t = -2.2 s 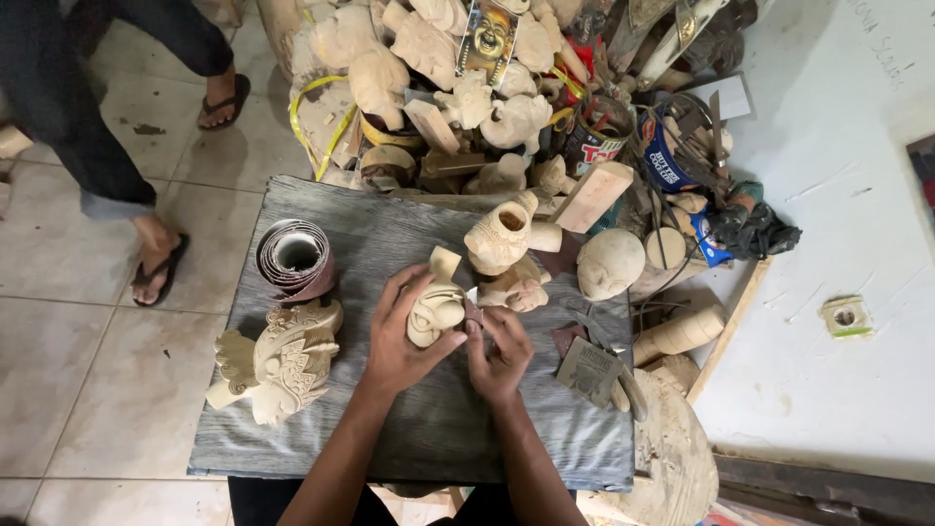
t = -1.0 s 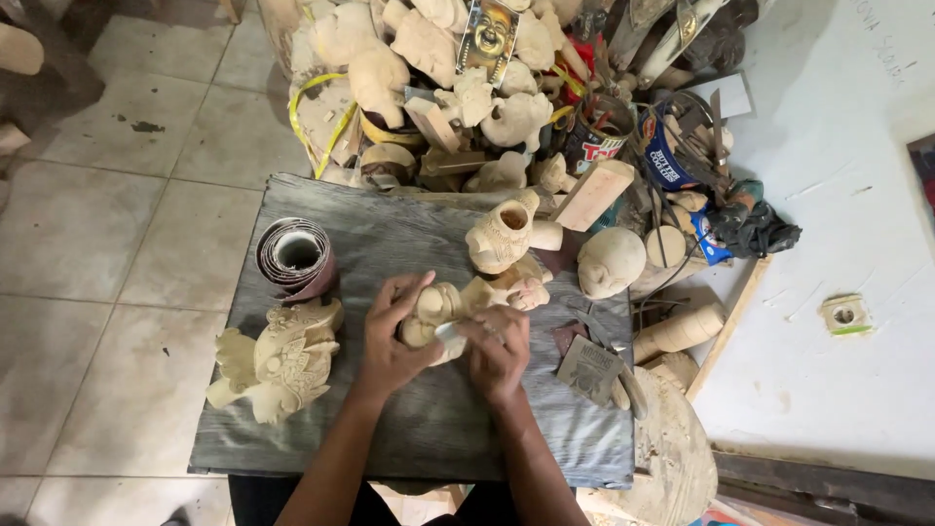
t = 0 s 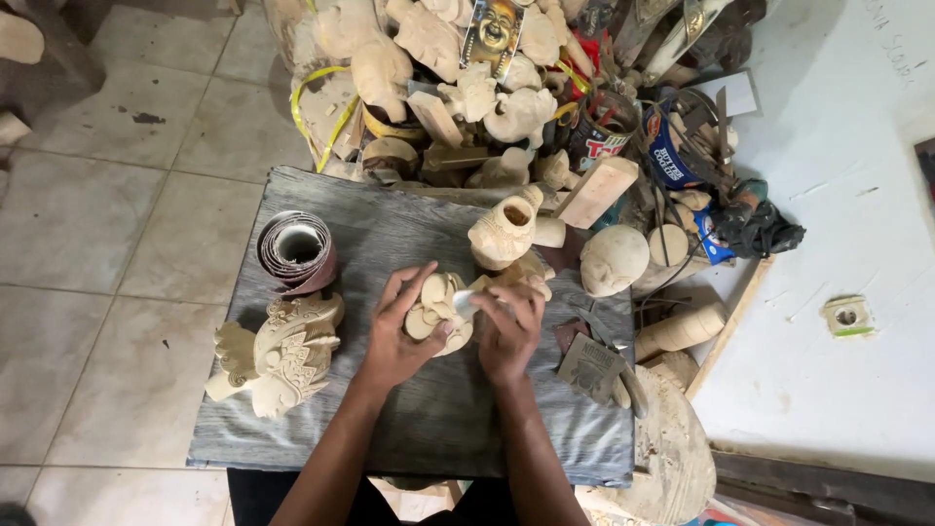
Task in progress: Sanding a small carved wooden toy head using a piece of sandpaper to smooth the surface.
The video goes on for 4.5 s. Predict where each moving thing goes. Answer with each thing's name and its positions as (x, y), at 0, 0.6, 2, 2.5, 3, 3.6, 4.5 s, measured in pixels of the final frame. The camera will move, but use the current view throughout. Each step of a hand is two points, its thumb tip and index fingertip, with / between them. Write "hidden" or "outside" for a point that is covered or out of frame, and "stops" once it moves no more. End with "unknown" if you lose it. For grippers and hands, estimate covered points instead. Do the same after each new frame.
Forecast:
small folded sandpaper piece: (465, 302) (455, 313) (481, 294) (481, 291) (451, 316) (466, 299) (475, 313)
left hand: (443, 323)/(431, 264) (442, 321)/(435, 264) (467, 329)/(454, 273) (468, 328)/(455, 274) (472, 327)/(457, 272) (470, 329)/(455, 279) (466, 326)/(449, 279)
right hand: (491, 296)/(472, 298) (484, 297)/(465, 302) (506, 278)/(487, 288) (508, 282)/(489, 287) (475, 302)/(461, 307) (494, 279)/(472, 289) (501, 305)/(478, 310)

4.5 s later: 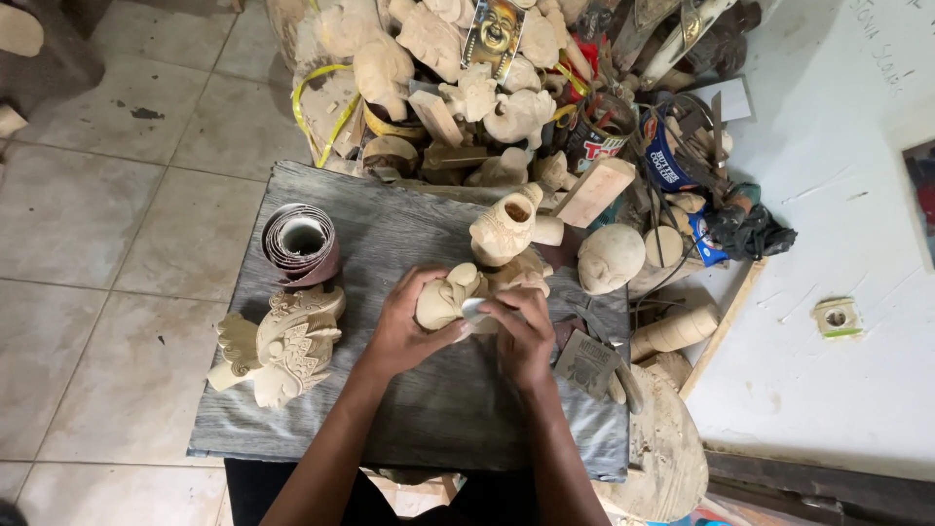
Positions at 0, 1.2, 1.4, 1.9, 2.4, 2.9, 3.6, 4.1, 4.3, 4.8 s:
small folded sandpaper piece: (475, 308) (486, 302) (486, 311) (491, 295) (484, 300) (479, 306) (472, 297) (456, 313) (465, 306) (446, 314)
right hand: (500, 301)/(478, 305) (498, 285)/(484, 293) (497, 291)/(481, 299) (506, 282)/(491, 290) (495, 295)/(479, 296) (489, 295)/(469, 302) (490, 289)/(470, 295) (479, 292)/(456, 303) (489, 289)/(467, 298) (467, 295)/(449, 301)

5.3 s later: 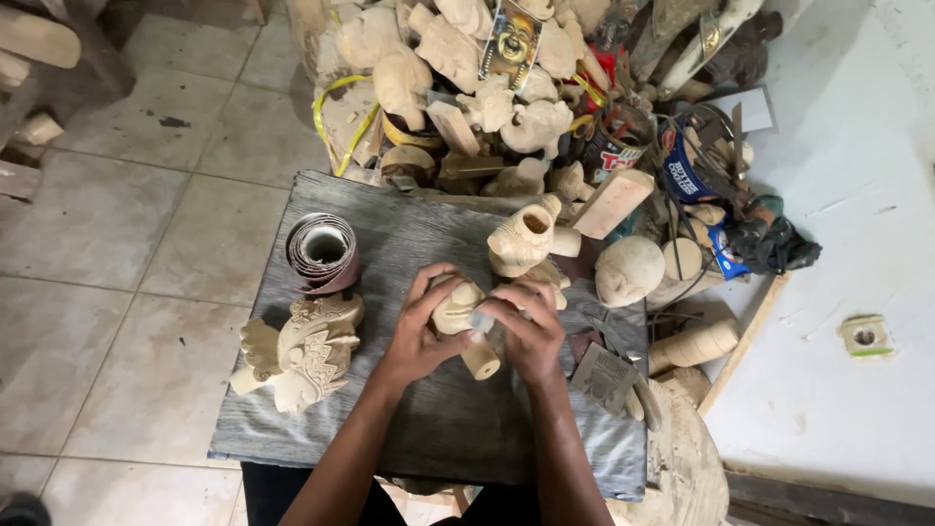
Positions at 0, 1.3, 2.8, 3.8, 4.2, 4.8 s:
small folded sandpaper piece: (481, 320) (460, 330) (485, 291) (485, 304) (489, 291) (485, 296)
left hand: (478, 334)/(466, 284) (453, 319)/(450, 270) (483, 337)/(461, 271) (481, 332)/(459, 265) (482, 333)/(464, 268) (485, 332)/(466, 270)
right hand: (501, 295)/(480, 304) (483, 306)/(461, 315) (499, 296)/(488, 294) (501, 298)/(485, 302) (510, 291)/(493, 293) (501, 296)/(487, 297)

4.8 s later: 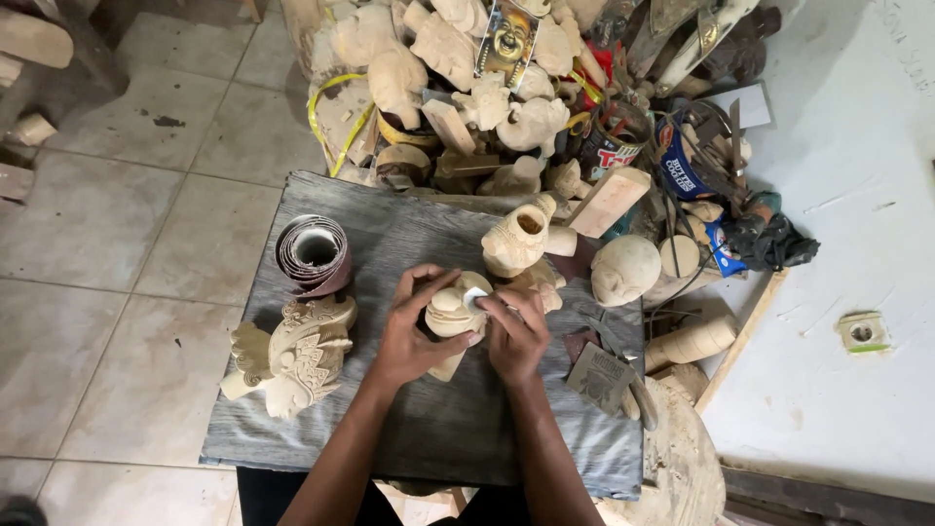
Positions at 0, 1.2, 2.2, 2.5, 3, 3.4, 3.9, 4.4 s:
small folded sandpaper piece: (475, 298) (495, 289) (487, 289) (479, 289) (481, 297) (485, 295) (480, 295) (488, 306)
left hand: (475, 336)/(455, 272) (464, 325)/(449, 279) (461, 306)/(436, 274) (468, 312)/(441, 275) (462, 308)/(437, 272) stops
right hand: (492, 298)/(477, 300) (519, 291)/(499, 291) (489, 305)/(485, 295) (482, 304)/(485, 296) (483, 314)/(487, 305) (488, 309)/(484, 296) (484, 314)/(475, 296) (493, 321)/(481, 306)

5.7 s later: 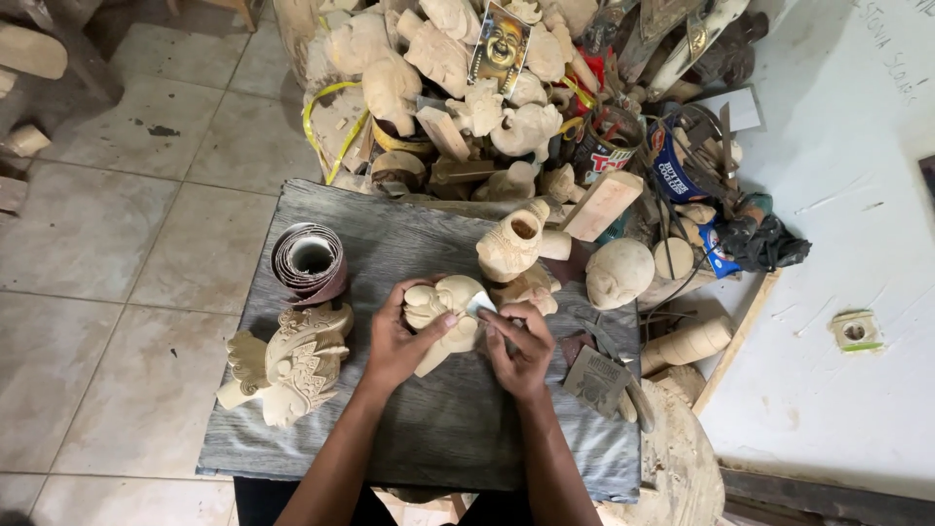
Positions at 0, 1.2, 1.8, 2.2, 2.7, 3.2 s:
small carved wooden toy head: (446, 313) (451, 327) (455, 328) (452, 327) (449, 328) (457, 330)
small folded sandpaper piece: (479, 305) (482, 292) (491, 291) (490, 301) (477, 315) (500, 294)
left hand: (455, 319)/(436, 284) (474, 344)/(451, 294) (470, 341)/(452, 294) stops
right hand: (490, 321)/(483, 308) (494, 310)/(483, 295) (502, 310)/(492, 294) (499, 321)/(489, 306) (489, 333)/(481, 320) (509, 311)/(501, 296)

